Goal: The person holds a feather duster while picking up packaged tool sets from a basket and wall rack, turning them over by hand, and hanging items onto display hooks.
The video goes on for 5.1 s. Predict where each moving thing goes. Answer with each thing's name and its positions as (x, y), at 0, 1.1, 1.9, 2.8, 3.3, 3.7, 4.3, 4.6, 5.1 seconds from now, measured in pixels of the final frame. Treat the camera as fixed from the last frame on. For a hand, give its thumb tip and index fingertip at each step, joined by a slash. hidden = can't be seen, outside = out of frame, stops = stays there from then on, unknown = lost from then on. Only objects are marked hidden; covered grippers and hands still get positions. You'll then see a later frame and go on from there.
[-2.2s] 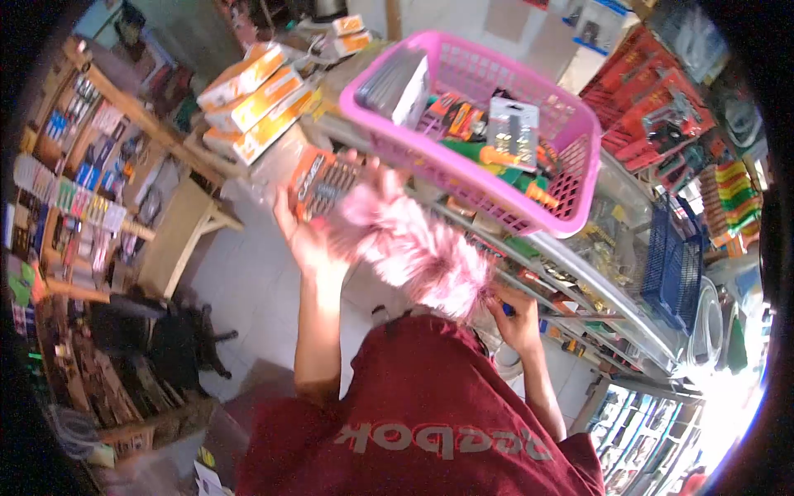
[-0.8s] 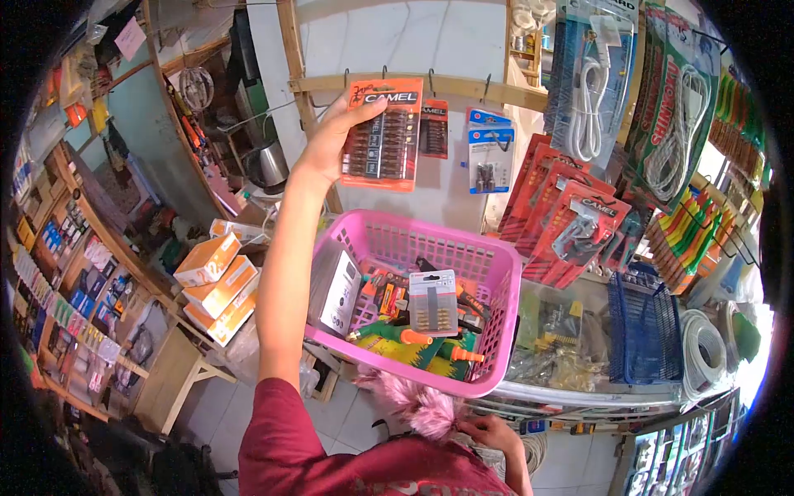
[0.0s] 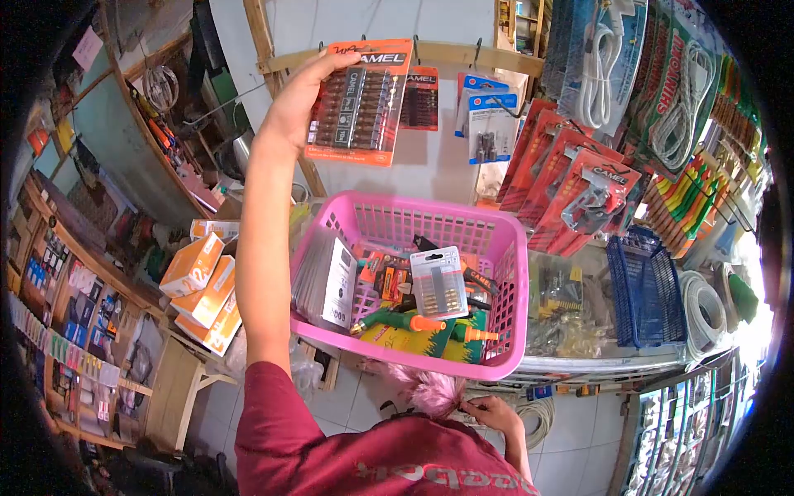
pink feather duster: (428, 389) (575, 312) (573, 307) (573, 307) (576, 304) (577, 303) (604, 302) (613, 304) (620, 288)
orange Camel screwdriver bit pack: (357, 103) (361, 110) (374, 118) (369, 123) (381, 120) (408, 104) stops
white pack of gold screwdriver bits: (438, 283) (438, 283) (438, 283) (438, 283) (438, 283) (438, 283) (438, 283) (439, 285) (396, 259)
left hand: (351, 57)/(362, 59) (362, 61)/(378, 47) (362, 70)/(376, 56) (361, 68)/(370, 52) (375, 79)/(386, 82) (400, 79)/(400, 84) (388, 278)/(392, 256) (439, 281)/(432, 248) (359, 251)/(357, 237)
right hand: (463, 409)/(469, 413) (565, 359)/(584, 344) (514, 318)/(524, 300) (508, 310)/(523, 291) (567, 339)/(593, 323) (579, 343)/(591, 330) (601, 341)/(594, 344) (607, 342)/(595, 349) (592, 326)/(592, 331)

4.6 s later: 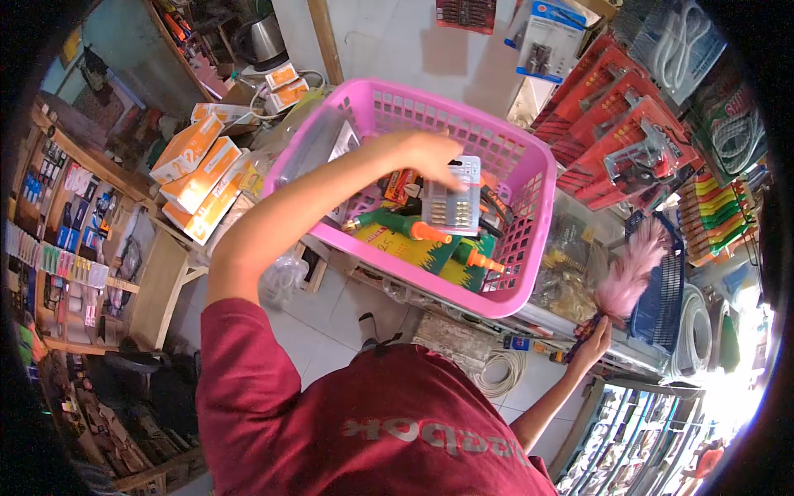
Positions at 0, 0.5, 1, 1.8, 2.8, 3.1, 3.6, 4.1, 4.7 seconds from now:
pink feather duster: (624, 280) (636, 267) (404, 232) (224, 338) (253, 347) (256, 360) (248, 351) (254, 334) (355, 243)
white pack of gold screwdriver bits: (452, 196) (414, 143) (333, 312) (195, 377) (205, 368) hidden hidden hidden (302, 357)
left hand: (454, 189)/(453, 153) (370, 120)/(372, 108) (265, 292)/(305, 273) (152, 372)/(168, 348) (182, 404)/(179, 345) (219, 411)/(178, 357) (184, 374)/(193, 313) (191, 340)/(222, 291) (248, 344)/(285, 315)
right hand: (608, 317)/(593, 321) (598, 294)/(596, 300) (409, 358)/(404, 342) (271, 380)/(264, 358) (316, 387)/(331, 391) (330, 414)/(343, 403) (314, 407)/(345, 408) (311, 397)/(334, 398) (397, 320)/(405, 328)

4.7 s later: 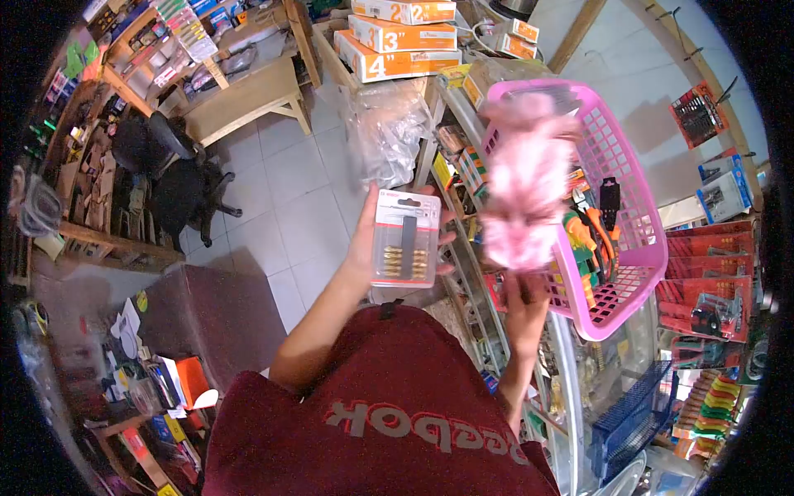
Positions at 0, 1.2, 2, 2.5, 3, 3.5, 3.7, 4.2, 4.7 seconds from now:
pink feather duster: (526, 192) (397, 296) (481, 257) (461, 250) (474, 241) (480, 254) (487, 263) (472, 225) (459, 261)
white pack of gold screwdriver bits: (406, 239) (360, 306) (416, 275) (408, 281) (425, 276) (425, 293) (411, 271) (406, 194) (414, 182)
left hand: (375, 184)/(435, 191) (333, 270)/(370, 247) (367, 259)/(425, 231) (360, 267)/(422, 234) (381, 265)/(418, 246) (422, 296)/(431, 266) (406, 264)/(421, 243) (398, 180)/(414, 174) (417, 192)/(415, 173)
right hand: (509, 277)/(508, 288) (444, 341)/(445, 329) (479, 328)/(486, 317) (472, 317)/(479, 301) (514, 311)/(523, 266) (500, 293)/(495, 273) (500, 283)/(489, 286) (479, 264)/(482, 255) (472, 272)/(469, 264)

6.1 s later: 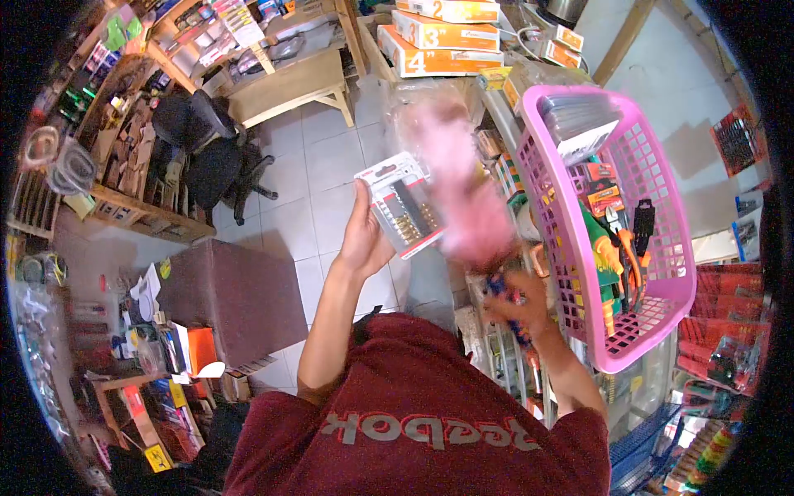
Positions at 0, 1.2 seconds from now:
pink feather duster: (466, 205) (417, 241)
white pack of gold screwdriver bits: (403, 205) (408, 181)
left hand: (356, 178)/(415, 173) (334, 173)/(380, 154)
right hand: (481, 317)/(487, 298) (475, 324)/(471, 303)

